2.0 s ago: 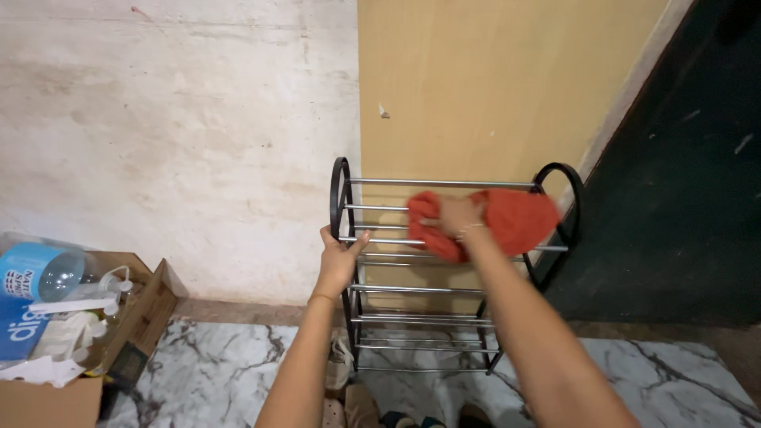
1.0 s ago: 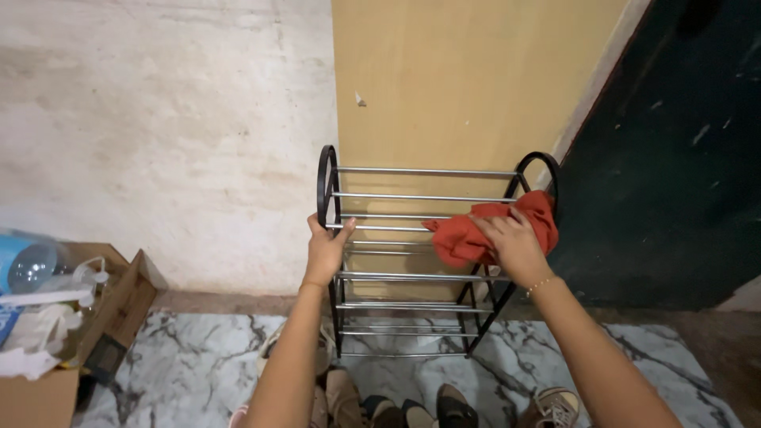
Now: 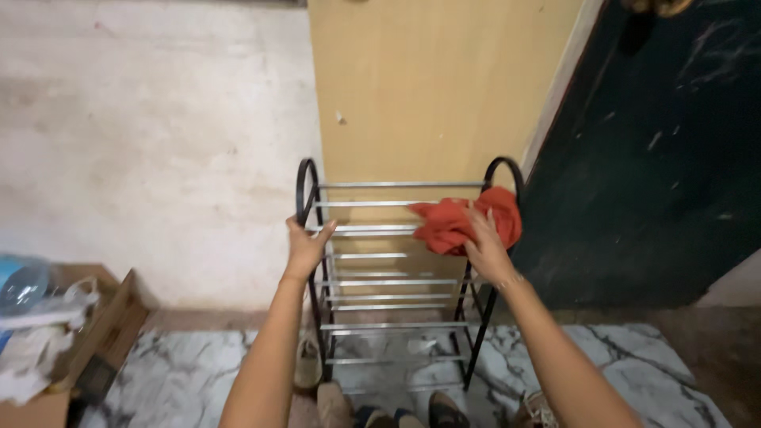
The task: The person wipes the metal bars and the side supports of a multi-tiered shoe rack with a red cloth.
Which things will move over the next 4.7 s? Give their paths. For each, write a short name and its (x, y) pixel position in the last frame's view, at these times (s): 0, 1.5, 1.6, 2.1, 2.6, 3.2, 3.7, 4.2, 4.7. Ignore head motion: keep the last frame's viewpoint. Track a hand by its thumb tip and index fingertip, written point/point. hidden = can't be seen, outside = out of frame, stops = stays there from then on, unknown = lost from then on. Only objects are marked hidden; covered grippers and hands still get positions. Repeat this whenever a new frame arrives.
red cloth: (466, 224) (449, 313) (446, 315) (402, 319) (444, 304) (385, 313) (419, 320) (424, 352) (411, 360)
left hand: (334, 222)/(304, 214) (339, 217)/(323, 223) (338, 218)/(323, 223) (336, 218)/(321, 222) stops
right hand: (463, 238)/(457, 207) (442, 338)/(439, 313) (433, 338)/(429, 312) (368, 338)/(363, 312) (435, 293)/(432, 287) (341, 297)/(343, 276) (401, 346)/(378, 325) (416, 362)/(406, 338) (365, 376)/(363, 352)

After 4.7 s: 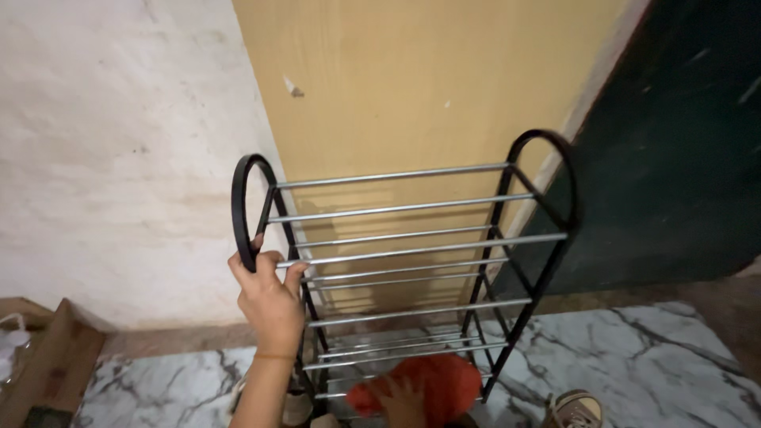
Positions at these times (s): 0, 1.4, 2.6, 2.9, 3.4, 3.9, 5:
red cloth: (423, 385) (390, 392) (443, 409) outside (407, 375) (384, 368) (390, 331)
right hand: (370, 411)/(365, 380) (347, 419)/(346, 388) (414, 398)/(404, 390) (385, 413)/(379, 406) (396, 390)/(394, 358) (341, 372)/(336, 342) (368, 323)/(365, 312)

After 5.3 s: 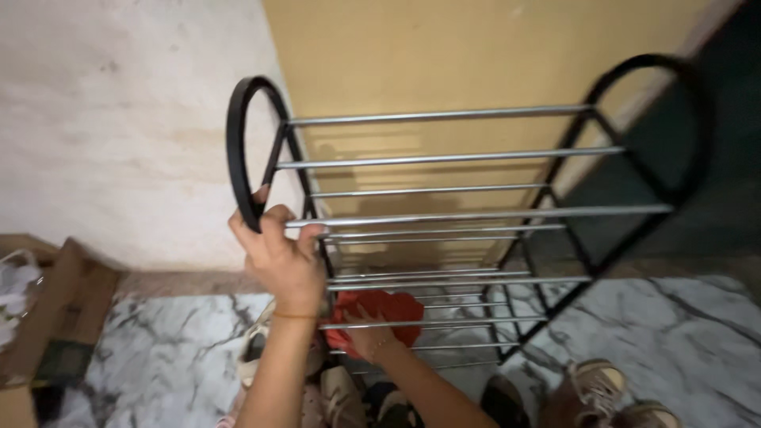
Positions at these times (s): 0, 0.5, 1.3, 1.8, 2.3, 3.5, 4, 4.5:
red cloth: (376, 321) (443, 370) (527, 226) (498, 230) (558, 233) (421, 236) (585, 213) (522, 158)
left hand: (324, 218)/(289, 212) (271, 260)/(247, 261) (321, 209)/(296, 204) (313, 217)/(284, 211) (334, 206)/(307, 186) (315, 217)/(301, 204) (315, 232)/(273, 127) (350, 227)/(268, 155)
right hand: (343, 341)/(335, 320) (450, 380)/(424, 359) (502, 241)/(490, 180) (497, 216)/(458, 179) (540, 226)/(519, 180) (423, 230)/(377, 192) (588, 206)/(596, 146) (490, 133)/(513, 100)

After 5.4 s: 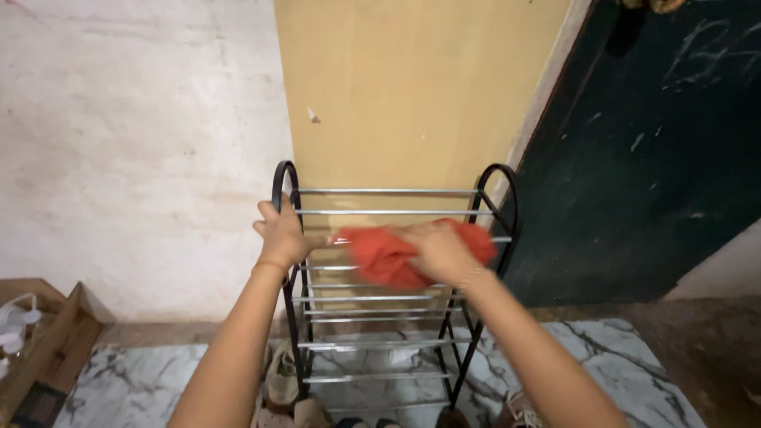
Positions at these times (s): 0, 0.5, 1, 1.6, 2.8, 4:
red cloth: (410, 252) (526, 208) (490, 242) (462, 338) (512, 216) (430, 233)
left hand: (333, 244)/(279, 196) (334, 242)/(280, 194) (332, 242)/(283, 195) (337, 240)/(286, 196) (330, 227)/(288, 220) (320, 231)/(295, 226)
right hand: (410, 263)/(389, 226) (548, 194)/(582, 152) (492, 253)/(520, 236) (464, 359)/(478, 325) (536, 209)/(529, 174) (427, 254)/(412, 215)

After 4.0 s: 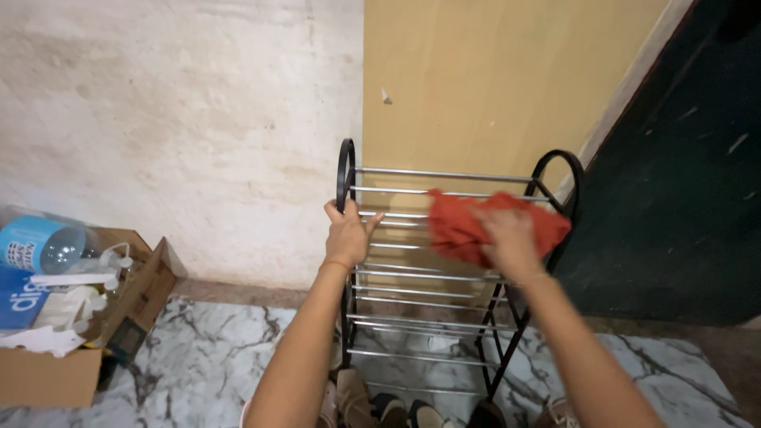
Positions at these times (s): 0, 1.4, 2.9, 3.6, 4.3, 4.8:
red cloth: (490, 227) (467, 326) (491, 375) (352, 383) (429, 230) (525, 234)
left hand: (382, 213)/(357, 206) (382, 213)/(355, 205) (373, 212)/(359, 198) (372, 212)/(355, 201) (371, 225)/(374, 210) (369, 209)/(346, 200)
right hand: (484, 247)/(474, 207) (472, 349)/(456, 327) (503, 369)/(512, 363) (355, 363)/(355, 356) (412, 240)/(412, 201) (567, 241)/(551, 201)

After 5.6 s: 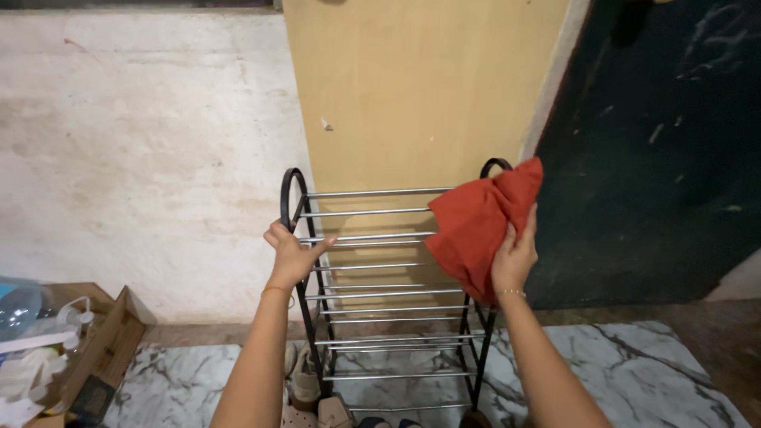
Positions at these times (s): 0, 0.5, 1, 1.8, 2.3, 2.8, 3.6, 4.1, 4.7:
red cloth: (483, 226) (490, 292) (419, 258) (458, 252) (456, 224) (385, 224) (458, 247) (497, 195) (494, 208)
right hand: (511, 224)/(537, 203) (515, 301)/(524, 275) (377, 270)/(402, 227) (466, 234)/(473, 216) (422, 229)/(436, 205) (355, 218)/(354, 198) (479, 268)/(453, 230) (510, 172)/(528, 146) (510, 230)/(543, 200)

